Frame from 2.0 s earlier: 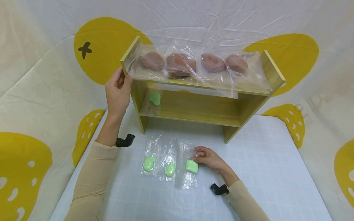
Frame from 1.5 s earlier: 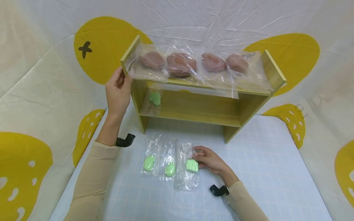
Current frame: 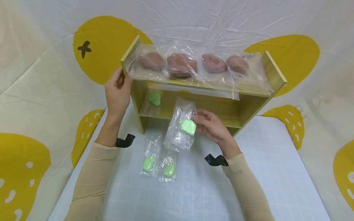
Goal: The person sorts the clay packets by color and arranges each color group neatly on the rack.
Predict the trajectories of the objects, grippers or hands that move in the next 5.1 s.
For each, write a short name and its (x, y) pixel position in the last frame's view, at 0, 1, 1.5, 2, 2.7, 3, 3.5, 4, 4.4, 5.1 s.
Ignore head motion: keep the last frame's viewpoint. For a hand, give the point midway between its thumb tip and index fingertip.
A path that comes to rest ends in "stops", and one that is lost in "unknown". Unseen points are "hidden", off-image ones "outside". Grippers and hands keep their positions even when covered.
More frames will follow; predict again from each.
squarish green clay packet: (183, 126) (176, 103) stops
right hand: (192, 115) (182, 91) (181, 89) (180, 90) (181, 93) (184, 94) (181, 97) (186, 97) (190, 106) (183, 130)

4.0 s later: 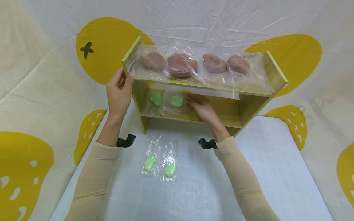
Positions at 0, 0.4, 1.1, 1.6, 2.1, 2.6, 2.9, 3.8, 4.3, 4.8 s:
right hand: (187, 97) (191, 106) (183, 130) (178, 136) (177, 135) (175, 139) (173, 145) (172, 149) (172, 156) (173, 153)

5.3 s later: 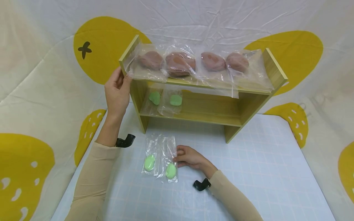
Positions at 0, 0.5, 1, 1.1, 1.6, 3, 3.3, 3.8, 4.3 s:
oval green clay packet: (170, 163) (170, 160) (172, 160) (173, 160) (175, 160) (191, 115) (191, 109) stops
right hand: (172, 157) (174, 156) (174, 155) (174, 155) (177, 153) (199, 106) (196, 102) (199, 99) (196, 112)

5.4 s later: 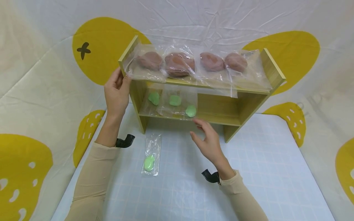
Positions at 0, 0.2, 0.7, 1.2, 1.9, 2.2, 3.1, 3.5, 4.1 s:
right hand: (191, 127) (182, 135) (170, 148) (161, 158) (155, 158) (152, 161) (148, 162) (148, 161) (156, 158)

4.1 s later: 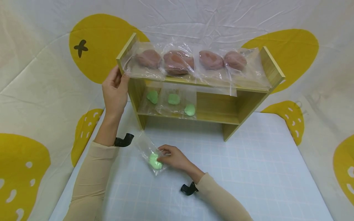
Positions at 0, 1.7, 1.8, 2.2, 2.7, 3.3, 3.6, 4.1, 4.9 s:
oval green clay packet: (153, 157) (204, 118) (204, 118) (208, 118) (209, 118) (209, 116) (210, 116) (209, 112) (205, 105)
right hand: (155, 157) (210, 120) (210, 120) (214, 119) (217, 124) (217, 129) (213, 130) (211, 128) (207, 121)

